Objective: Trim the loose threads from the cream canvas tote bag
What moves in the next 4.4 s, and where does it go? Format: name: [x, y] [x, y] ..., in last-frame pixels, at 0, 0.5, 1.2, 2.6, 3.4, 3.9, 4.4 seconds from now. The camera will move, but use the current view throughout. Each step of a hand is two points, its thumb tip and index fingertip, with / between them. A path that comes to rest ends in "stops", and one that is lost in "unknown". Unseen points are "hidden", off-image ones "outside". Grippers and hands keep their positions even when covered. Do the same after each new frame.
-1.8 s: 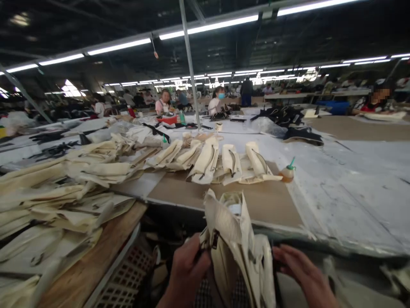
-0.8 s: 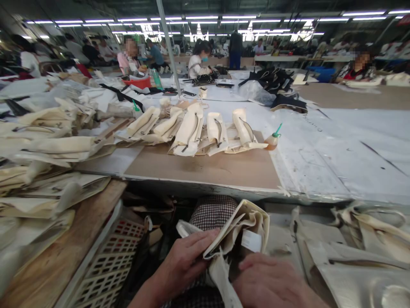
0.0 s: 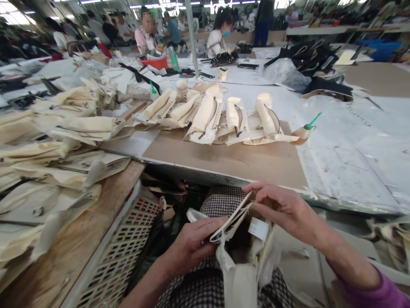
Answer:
cream tote bag with white label: [245, 252] [225, 254] [231, 249] [229, 237] [230, 231] [227, 227] [224, 223]
left hand: [217, 243]/[231, 227] [205, 223]/[212, 219] [214, 257]/[213, 221] [214, 225]/[210, 222] [215, 232]/[222, 221] unknown
right hand: [256, 205]/[260, 212] [239, 201]/[244, 209] [240, 194]/[244, 201] [243, 192]/[246, 199] [245, 198]/[244, 205] unknown

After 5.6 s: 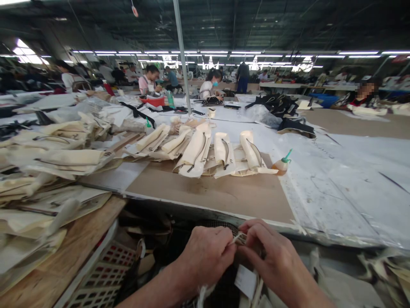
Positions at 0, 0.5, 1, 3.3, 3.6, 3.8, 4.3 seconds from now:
cream tote bag with white label: [237, 278] [240, 280] [238, 278] [206, 240] [207, 246] [212, 244] [220, 276]
left hand: [228, 244]/[225, 255] [230, 245]/[227, 256] [231, 244]/[234, 252] unknown
right hand: [246, 245]/[249, 251] [249, 246]/[248, 239] [247, 245]/[244, 250] [209, 239]/[217, 229] [211, 242]/[218, 234] [215, 239]/[219, 232] [213, 231]/[222, 227]

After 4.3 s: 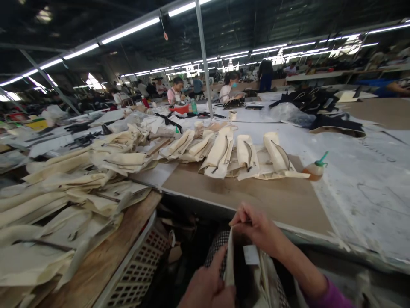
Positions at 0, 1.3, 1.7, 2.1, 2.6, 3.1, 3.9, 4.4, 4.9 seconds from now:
cream tote bag with white label: [247, 269] outside outside outside [270, 306] outside outside outside outside
right hand: [239, 229]/[247, 225] outside outside/[301, 305] outside/[287, 296] [295, 299]/[292, 287] [294, 301]/[290, 287] [296, 304]/[294, 286] [301, 298]/[287, 277] [298, 293]/[288, 299]

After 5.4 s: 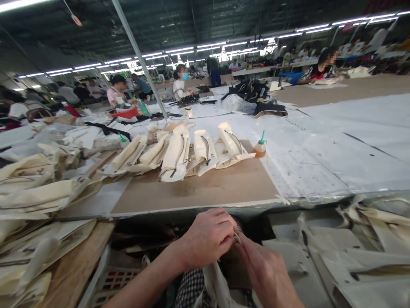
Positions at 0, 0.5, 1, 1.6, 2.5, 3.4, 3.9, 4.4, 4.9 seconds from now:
cream tote bag with white label: [231, 278] [229, 273] [229, 267] [230, 270] [222, 268] [223, 269] [221, 265] [225, 262] [222, 261]
left hand: [232, 234]/[231, 245] [230, 227]/[231, 237] [232, 221]/[233, 229] [237, 223]/[234, 233] [214, 229]/[221, 228] [223, 227]/[224, 234] [222, 221]/[223, 228] [217, 229]/[221, 222] [214, 226]/[218, 225]
right hand: [241, 246]/[233, 237] [243, 248]/[236, 230] [244, 239]/[233, 234] [243, 240]/[240, 244] [232, 233]/[225, 234] [233, 235]/[228, 221] [233, 230]/[225, 227] unknown

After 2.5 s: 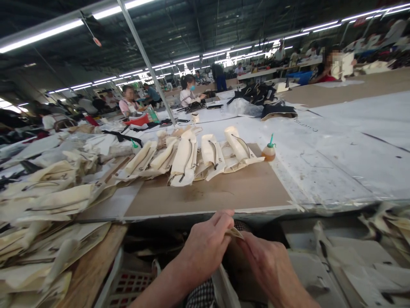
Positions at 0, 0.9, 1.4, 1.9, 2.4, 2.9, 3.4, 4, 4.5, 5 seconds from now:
cream tote bag with white label: [234, 278] [235, 279] [233, 274] [237, 272] [234, 270] [230, 255] [228, 257] [227, 258] [229, 260] [232, 258]
left hand: [224, 236]/[232, 235] [233, 234]/[235, 242] [232, 228]/[233, 235] [227, 236]/[232, 229] [225, 233]/[228, 232] [226, 222]/[220, 218] [216, 230]/[218, 226] [221, 219]/[226, 223] [221, 223]/[226, 229] [224, 224]/[228, 230]
right hand: [243, 241]/[236, 242] [244, 244]/[238, 228] [244, 238]/[235, 235] unknown

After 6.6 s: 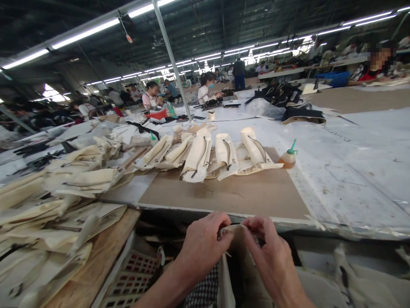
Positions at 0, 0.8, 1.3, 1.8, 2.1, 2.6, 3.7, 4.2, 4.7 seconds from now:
cream tote bag with white label: [238, 272] [231, 273] [229, 268] [232, 267] [232, 268] [229, 273] [239, 267] [240, 244] [227, 254]
left hand: [226, 235]/[228, 234] [215, 231]/[220, 235] [214, 230]/[219, 233] [216, 234]/[220, 235] [217, 235]/[220, 235] [213, 234]/[219, 229] [225, 232]/[231, 237] [237, 239]/[233, 242] [223, 245]/[223, 239]
right hand: [247, 230]/[248, 228] [235, 228]/[230, 231] [233, 225]/[229, 230] [238, 226]/[234, 232] [237, 227]/[233, 233] [237, 235]/[233, 244] [244, 232]/[238, 235] unknown

